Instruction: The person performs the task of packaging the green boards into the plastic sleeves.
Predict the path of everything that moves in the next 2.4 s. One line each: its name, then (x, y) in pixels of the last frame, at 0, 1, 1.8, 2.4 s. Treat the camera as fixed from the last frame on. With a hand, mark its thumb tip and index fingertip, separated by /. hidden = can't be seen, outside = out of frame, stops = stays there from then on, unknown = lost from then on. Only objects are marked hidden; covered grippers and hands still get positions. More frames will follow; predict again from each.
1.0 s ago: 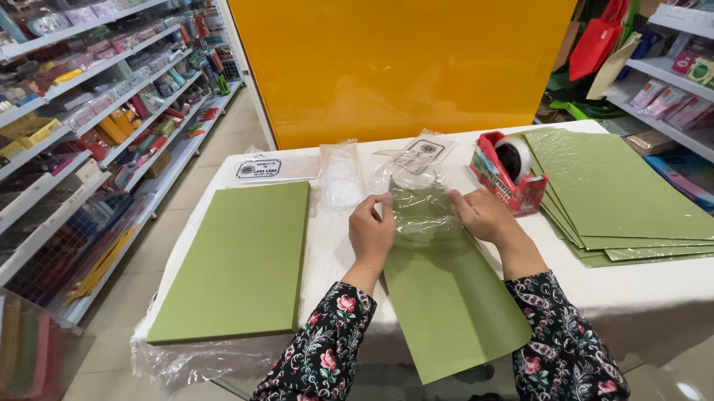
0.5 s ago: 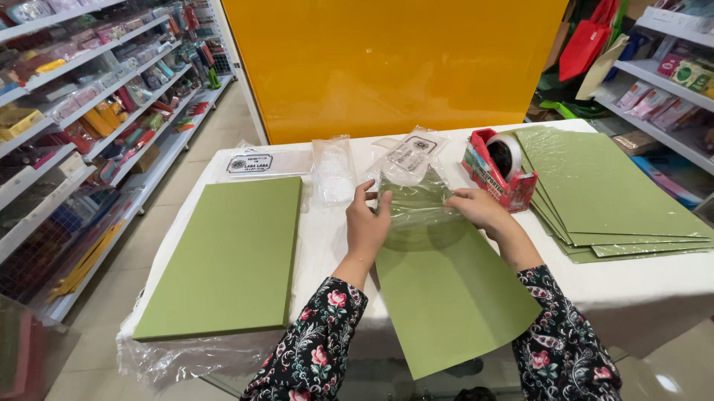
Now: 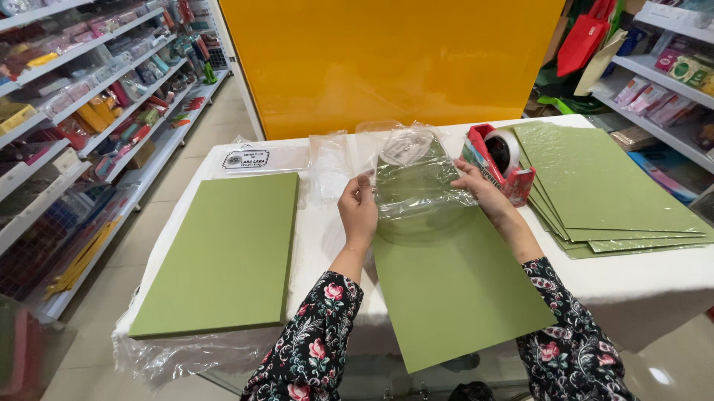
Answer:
green board sheet: (448, 265) (454, 265) (442, 284) (457, 275)
left hand: (362, 172)/(375, 183) (371, 178)/(375, 193) (387, 192)/(375, 179) (385, 179)/(371, 174)
right hand: (454, 184)/(454, 162) (449, 177)/(458, 176) (429, 189)/(454, 206) (452, 185)/(459, 163)

